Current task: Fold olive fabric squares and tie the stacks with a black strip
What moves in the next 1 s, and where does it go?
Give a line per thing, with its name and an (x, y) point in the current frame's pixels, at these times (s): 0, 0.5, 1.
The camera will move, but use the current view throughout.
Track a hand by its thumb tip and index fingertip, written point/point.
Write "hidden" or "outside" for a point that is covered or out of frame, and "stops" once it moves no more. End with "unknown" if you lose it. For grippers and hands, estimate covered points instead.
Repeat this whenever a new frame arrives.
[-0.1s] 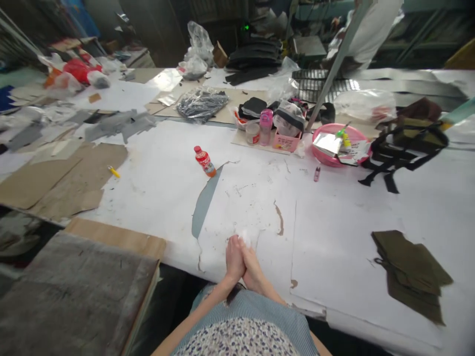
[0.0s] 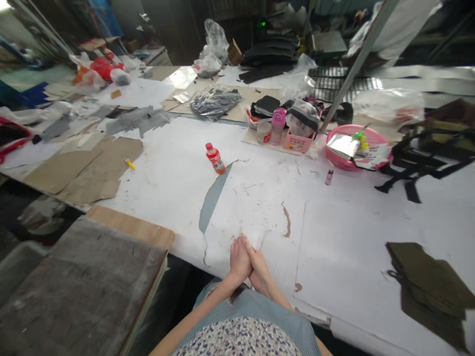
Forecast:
crumpled white tissue: (252, 239) (271, 195) (208, 281)
left hand: (251, 247)/(250, 244) (231, 284)/(230, 272) (196, 325)/(195, 328)
right hand: (246, 241)/(242, 240) (269, 200)/(268, 200) (250, 230)/(250, 227)

